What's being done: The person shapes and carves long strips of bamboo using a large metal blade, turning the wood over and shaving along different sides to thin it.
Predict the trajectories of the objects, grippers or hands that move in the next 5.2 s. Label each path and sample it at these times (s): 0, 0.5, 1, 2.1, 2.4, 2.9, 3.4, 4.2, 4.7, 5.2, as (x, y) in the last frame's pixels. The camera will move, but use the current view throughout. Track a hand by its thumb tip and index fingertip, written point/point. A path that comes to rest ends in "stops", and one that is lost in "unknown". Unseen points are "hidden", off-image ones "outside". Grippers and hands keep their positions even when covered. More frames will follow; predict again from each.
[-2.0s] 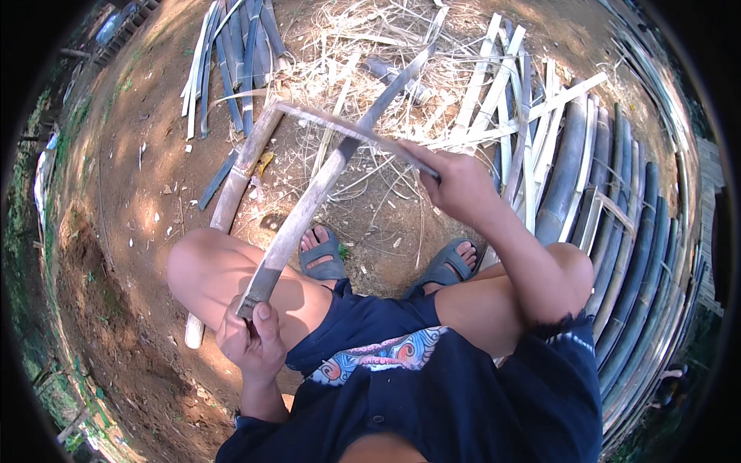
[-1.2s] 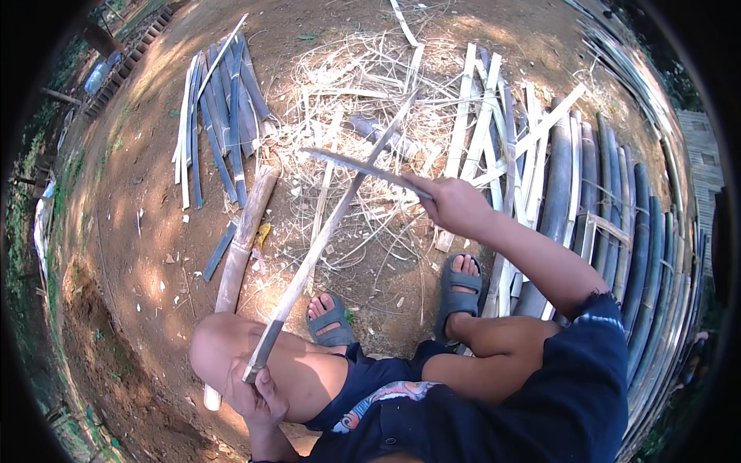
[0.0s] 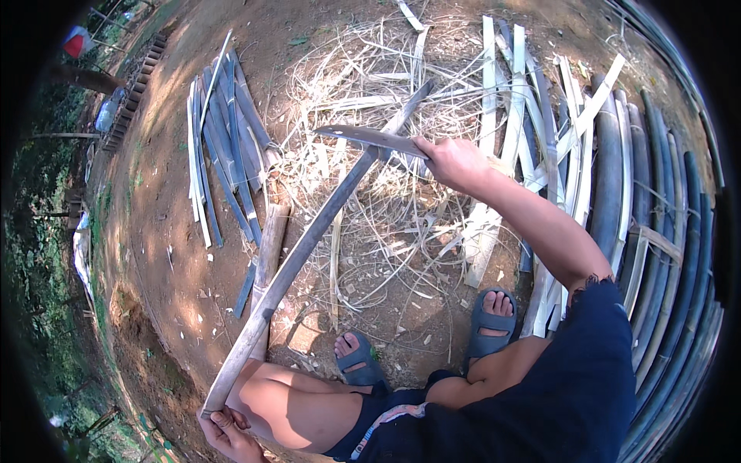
long bamboo strip: (326, 216) (323, 203) (317, 198) (374, 247) (370, 253) (365, 254) (372, 248) (367, 251) (378, 250) (327, 320)
machete with wooden handle: (391, 141) (430, 107) (464, 91) (425, 178) (414, 188) (433, 169) (428, 178) (427, 181) (399, 261) (475, 149)
left hand: (209, 410)/(219, 407) (187, 388)/(199, 392) (181, 373)/(195, 378) (305, 404)/(319, 398) (311, 407)/(321, 403) (300, 409)/(317, 404) (300, 401)/(318, 395) (305, 396)/(323, 392) (320, 399)/(338, 395) (291, 412)/(314, 398)
right hand: (438, 152)/(428, 143) (463, 120)/(459, 115) (468, 106)/(470, 110) (464, 196)/(450, 179) (465, 192)/(447, 176) (463, 206)/(455, 185) (468, 197)/(457, 174) (468, 207)/(452, 185) (444, 254)/(415, 235) (482, 185)/(487, 189)

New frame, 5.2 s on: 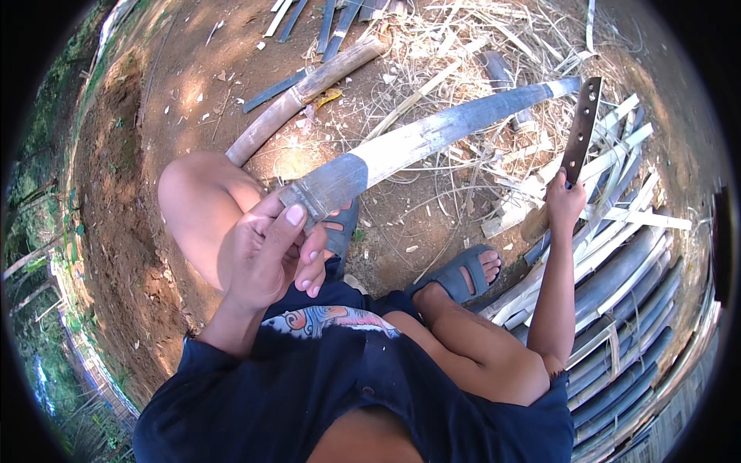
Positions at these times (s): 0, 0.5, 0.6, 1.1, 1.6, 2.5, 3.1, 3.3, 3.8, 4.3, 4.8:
long bamboo strip: (452, 125) (483, 174) (489, 177) (481, 164) (424, 158) (453, 166) (446, 170) (443, 172) (446, 183) (439, 166) (435, 155)
machete with wooden handle: (578, 145) (541, 134) (542, 149) (530, 159) (464, 152) (515, 148) (465, 158) (502, 150) (555, 141) (572, 136) (422, 187)
left hand: (298, 204)/(337, 205) (361, 283)/(366, 284) (367, 292)/(367, 294) (291, 314)/(291, 298) (378, 195)/(376, 215) (351, 254)/(341, 265) (350, 263)/(338, 276) (339, 268)/(333, 283) (339, 277)/(332, 292) (327, 281)/(320, 286) (350, 257)/(344, 243)
right hand: (562, 170)/(559, 176) (506, 143)/(512, 155) (502, 159)/(507, 165) (478, 166)/(482, 171) (418, 178)/(420, 183) (524, 195)/(522, 162) (507, 189)/(487, 162) (527, 183)/(517, 157) (562, 168)/(554, 148) (566, 162)/(571, 148) (467, 212)/(450, 179)

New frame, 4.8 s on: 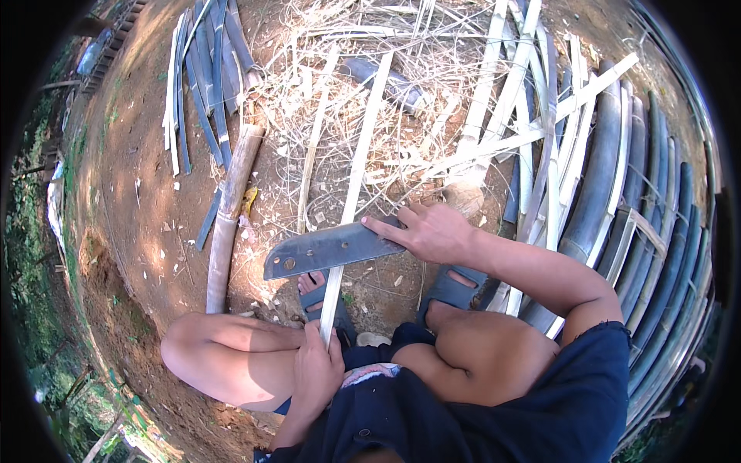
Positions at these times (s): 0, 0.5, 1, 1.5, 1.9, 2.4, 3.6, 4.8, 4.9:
long bamboo strip: (351, 203) (356, 213) (363, 210) (350, 181) (349, 168) (375, 191) (346, 213) (335, 227) (332, 249)
machete with wooden handle: (353, 243) (386, 170) (432, 94) (440, 66) (511, 50) (443, 64) (364, 163) (333, 257) (345, 227)
left hand: (335, 336)/(324, 327) (333, 359)/(318, 343) (318, 371)/(301, 349) (312, 329)/(303, 311) (308, 317)/(299, 301) (309, 319)/(298, 304) (369, 279)/(358, 267) (371, 281)/(358, 260) (366, 275)/(355, 256)
right hand: (409, 233)/(372, 219) (440, 162)/(417, 144) (466, 113)/(452, 96) (479, 96)/(460, 68) (511, 79)/(511, 70) (412, 97)/(427, 105) (419, 201)/(379, 170) (397, 239)/(346, 226) (405, 222)/(356, 207)

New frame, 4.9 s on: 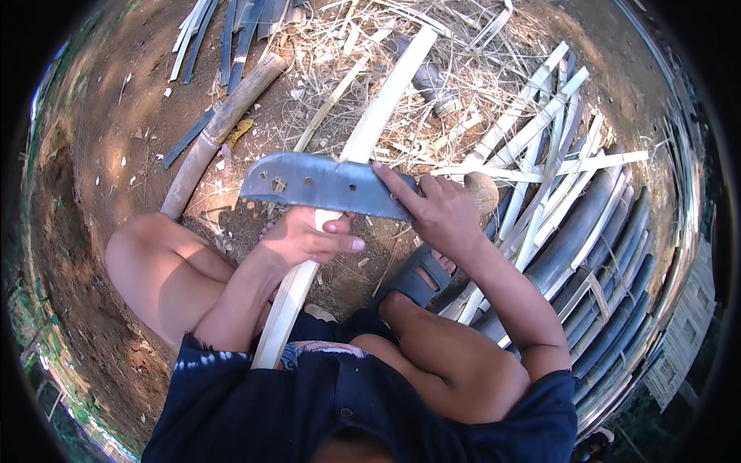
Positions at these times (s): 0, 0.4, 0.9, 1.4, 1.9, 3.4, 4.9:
long bamboo strip: (336, 206) (350, 212) (342, 217) (349, 204) (350, 205) (339, 211) (306, 17)
machete with wooden handle: (353, 189) (381, 165) (358, 197) (406, 155) (380, 159) (372, 189) (456, 96)
left hand: (364, 244)/(355, 221) (344, 235)/(356, 242) (339, 240)/(345, 253) (320, 265)/(321, 280) (305, 303)/(308, 318) (303, 278)/(308, 302) (293, 35)/(320, 65)
right hand: (411, 206)/(376, 173) (418, 208)/(400, 168) (419, 206)/(397, 172) (440, 190)/(431, 154) (427, 188)/(417, 153) (422, 195)/(420, 177) (428, 126)/(431, 144)

